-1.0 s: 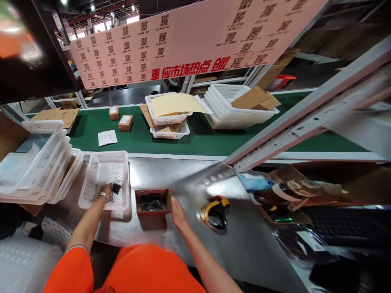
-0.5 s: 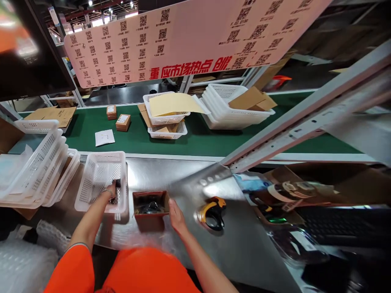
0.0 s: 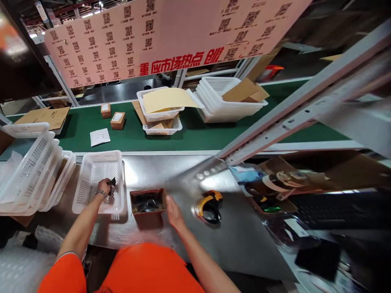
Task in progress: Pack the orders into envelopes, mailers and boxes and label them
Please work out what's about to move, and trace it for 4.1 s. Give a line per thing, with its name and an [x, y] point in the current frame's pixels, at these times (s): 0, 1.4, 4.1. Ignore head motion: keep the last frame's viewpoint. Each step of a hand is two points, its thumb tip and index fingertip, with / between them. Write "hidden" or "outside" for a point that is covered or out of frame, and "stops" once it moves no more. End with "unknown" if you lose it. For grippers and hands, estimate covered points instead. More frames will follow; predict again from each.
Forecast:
small black packaged item: [112, 185] [153, 204] hidden
left hand: [111, 184]/[112, 181] [145, 205]/[157, 195] unknown
right hand: [166, 197]/[161, 196] [169, 205]/[164, 208] [194, 207]/[199, 201]

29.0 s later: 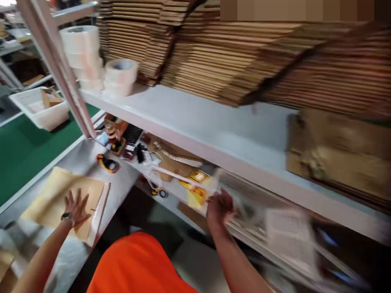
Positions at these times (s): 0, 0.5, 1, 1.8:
tan padded envelope: [66, 203] [77, 204] [71, 202] [74, 200]
left hand: [89, 214]/[88, 196] [88, 212]/[88, 196] [95, 207]/[95, 195] [96, 209]/[99, 195]

